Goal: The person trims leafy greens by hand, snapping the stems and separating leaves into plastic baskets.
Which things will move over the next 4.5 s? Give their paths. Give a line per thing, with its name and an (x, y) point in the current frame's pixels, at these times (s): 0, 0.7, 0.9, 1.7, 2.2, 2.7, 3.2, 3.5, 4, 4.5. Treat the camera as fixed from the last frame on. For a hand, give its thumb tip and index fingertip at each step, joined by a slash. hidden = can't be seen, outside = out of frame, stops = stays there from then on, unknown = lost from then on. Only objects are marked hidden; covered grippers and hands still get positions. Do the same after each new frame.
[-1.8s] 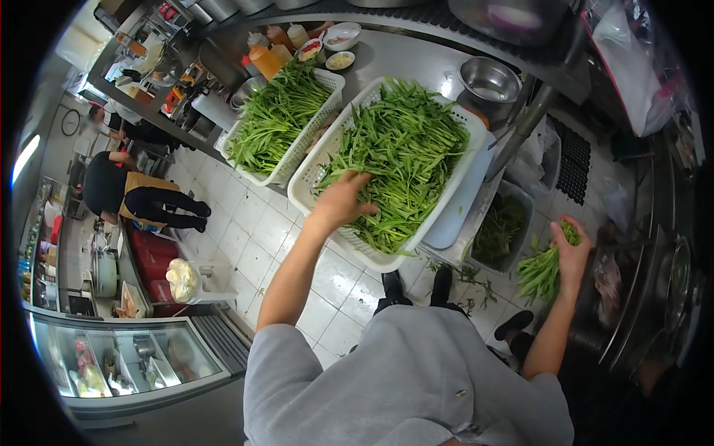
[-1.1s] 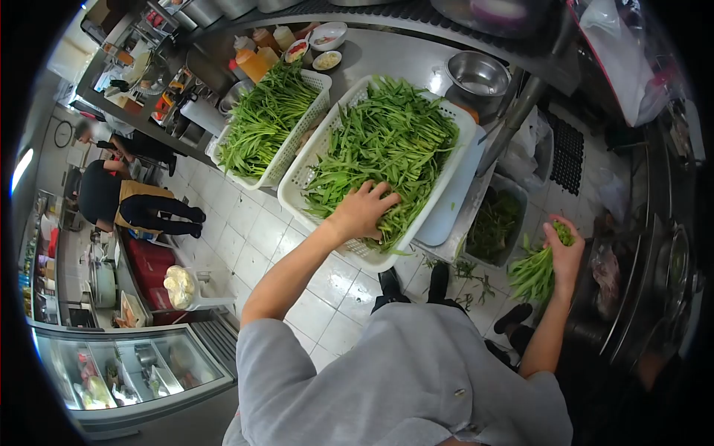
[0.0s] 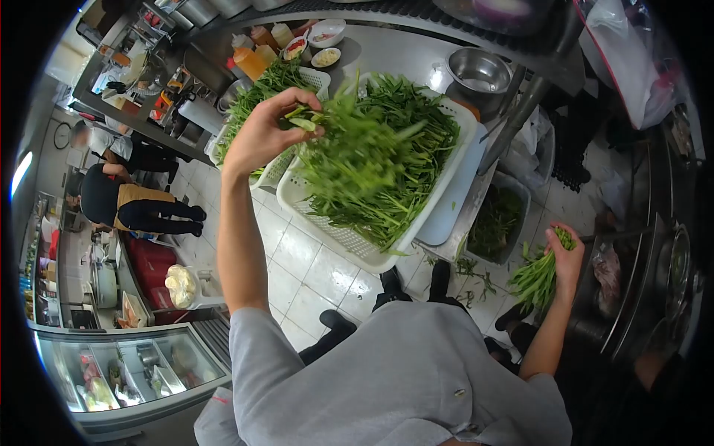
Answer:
bunch of leafy green stems: (541, 271) (540, 276) (543, 278) (566, 241) (576, 237) (571, 227) (555, 234) (549, 252) (544, 233) (504, 201)
handful of loose leafy greens: (340, 143) (351, 136) (402, 134) (535, 193) (540, 196) (535, 189) hidden hidden hidden hidden
left hand: (319, 134)/(320, 105) (363, 102)/(369, 100) (410, 103)/(417, 104) (547, 165)/(541, 166) (556, 192)/(550, 165) (546, 187)/(540, 174) (558, 204)/(559, 201) (455, 187)/(457, 180) (297, 118)/(295, 105) (373, 128)/(376, 116)
right hand: (549, 231)/(551, 225) (546, 237)/(549, 232) (550, 240)/(551, 234) (584, 207)/(582, 203) (585, 201)/(585, 195) (580, 188)/(577, 184) (570, 196)/(569, 188) (573, 227)/(573, 220) (571, 212)/(573, 206) (473, 181)/(473, 166)

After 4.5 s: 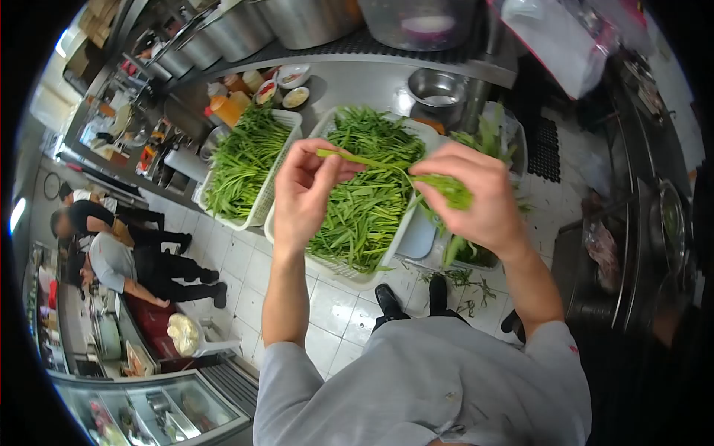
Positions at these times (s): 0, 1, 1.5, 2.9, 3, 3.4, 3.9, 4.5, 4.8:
bunch of leafy green stems: (455, 195) (525, 230) (426, 177) (545, 222) (551, 222) (557, 206) (580, 204) (553, 212) (552, 216)
left hand: (334, 156)/(336, 145) (315, 137)/(314, 133) (328, 140)/(327, 126) (515, 188)/(518, 172) (535, 193)/(536, 178) (514, 192)/(517, 176) (508, 182)/(505, 182) (526, 189)/(518, 191) (545, 194)/(546, 175)
right hand: (425, 184)/(421, 171) (525, 195)/(528, 187) (383, 162)/(388, 144) (568, 188)/(563, 184) (570, 186)/(566, 181) (584, 171)/(578, 167) (616, 182)/(611, 177) (558, 202)/(564, 195) (559, 192)/(558, 186)

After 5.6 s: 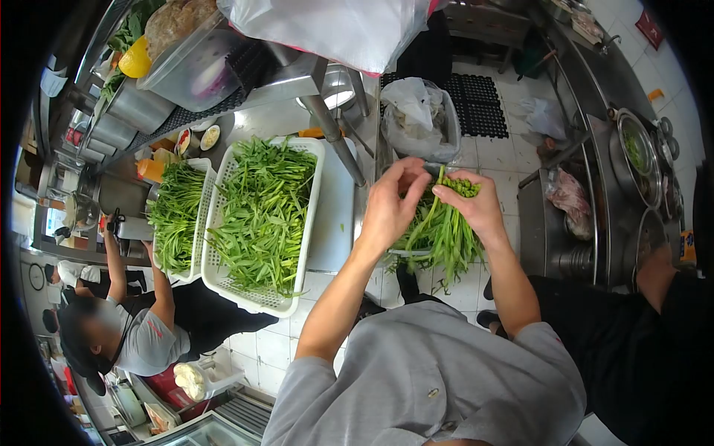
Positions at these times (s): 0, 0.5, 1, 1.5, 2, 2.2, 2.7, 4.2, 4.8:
bunch of leafy green stems: (451, 221) (452, 223) (452, 226) (459, 211) (364, 276) (282, 301) (167, 236) hidden hidden
left hand: (425, 177)/(420, 166) (426, 178)/(428, 172) (414, 178)/(415, 164) (387, 219)/(387, 214) (395, 282)/(342, 180) (315, 302)/(280, 220) (179, 258)/(157, 229) (167, 242)/(154, 227) (184, 258)/(183, 243)
right hand: (435, 189)/(439, 183) (435, 192)/(436, 187) (434, 195)/(435, 193) (435, 180)/(439, 166) (359, 249)/(365, 237) (283, 350)/(260, 298) (240, 263)/(253, 193) (247, 256)/(240, 235) (216, 221)/(227, 202)

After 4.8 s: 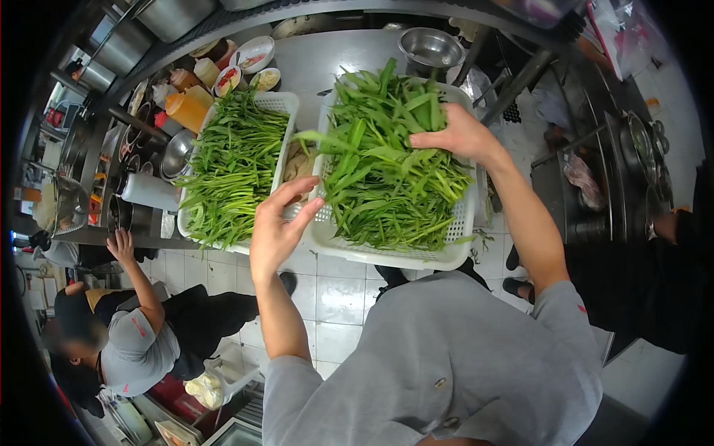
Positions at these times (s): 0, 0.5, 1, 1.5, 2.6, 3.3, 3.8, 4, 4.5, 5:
bunch of leafy green stems: hidden hidden (429, 148) (419, 143) (417, 138) (492, 136) (493, 125) (498, 103) (535, 134) (449, 148)
left hand: (321, 202)/(313, 180) (341, 210)/(342, 200) (408, 173)/(403, 152) (385, 144)/(389, 133) (411, 156)/(414, 144) (432, 210)/(435, 202) (437, 140)/(438, 139) (414, 161)/(412, 155) (435, 183)/(435, 176) (415, 147)/(413, 149)
right hand: (409, 144)/(406, 125) (418, 227)/(419, 210) (443, 153)/(444, 128) (433, 130)/(427, 127) (420, 132)/(407, 128) (511, 110)/(500, 103) (477, 92)/(462, 96) (494, 79)/(485, 89) (529, 108)/(518, 105) (429, 144)/(423, 129)

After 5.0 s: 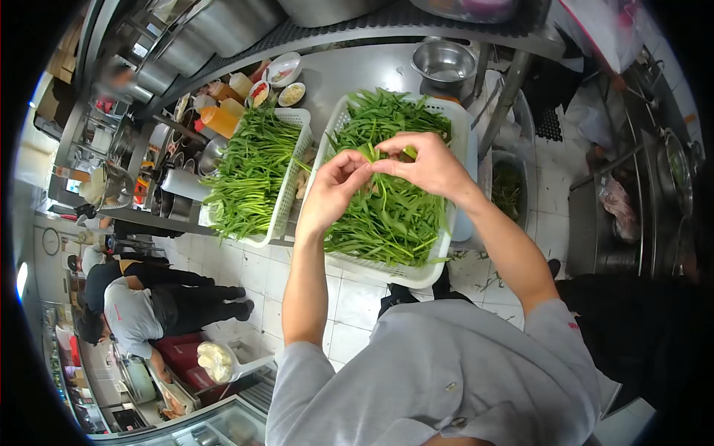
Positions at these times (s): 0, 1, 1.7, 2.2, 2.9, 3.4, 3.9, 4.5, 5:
bunch of leafy green stems: (404, 167) (430, 179) (424, 179) (481, 165) (418, 181) (427, 195) (477, 173) (511, 177) (414, 177)
left hand: (368, 167)/(369, 168) (330, 165)/(345, 164) (398, 176)/(403, 172) (392, 201)/(391, 193) (361, 190)/(363, 181) (360, 193)/(362, 185) (372, 202)/(374, 187) (392, 186)/(389, 180) (361, 184)/(365, 168)
right hand: (378, 163)/(381, 148) (408, 141)/(402, 142) (397, 162)/(392, 151) (498, 122)/(480, 123) (398, 134)/(390, 140) (404, 152)/(398, 156) (491, 115)/(481, 113) (518, 135)/(514, 129) (392, 155)/(391, 148)

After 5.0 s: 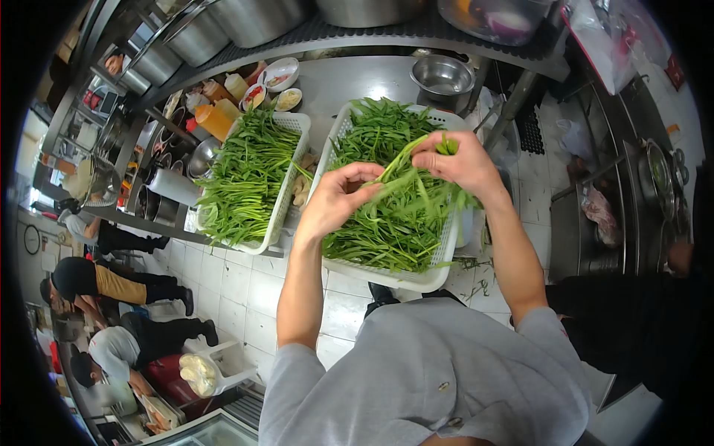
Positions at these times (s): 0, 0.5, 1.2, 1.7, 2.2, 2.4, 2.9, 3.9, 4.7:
bunch of leafy green stems: (433, 182) (462, 166) (495, 192) (491, 195) (499, 195) (453, 202) (485, 183) (430, 201) (471, 177)
left hand: (379, 187)/(382, 172) (379, 197)/(382, 184) (376, 232)/(386, 224) (352, 191)/(362, 175) (384, 192)/(383, 188) (403, 199)/(409, 199) (376, 237)/(383, 226) (372, 172)/(377, 172) (386, 244)/(391, 237)
right hand: (414, 160)/(411, 154) (445, 127)/(444, 126) (480, 157)/(487, 160) (480, 161)/(472, 159) (484, 164)/(474, 157) (442, 166)/(435, 154) (484, 151)/(482, 154) (399, 170)/(403, 174) (472, 138)/(464, 145)

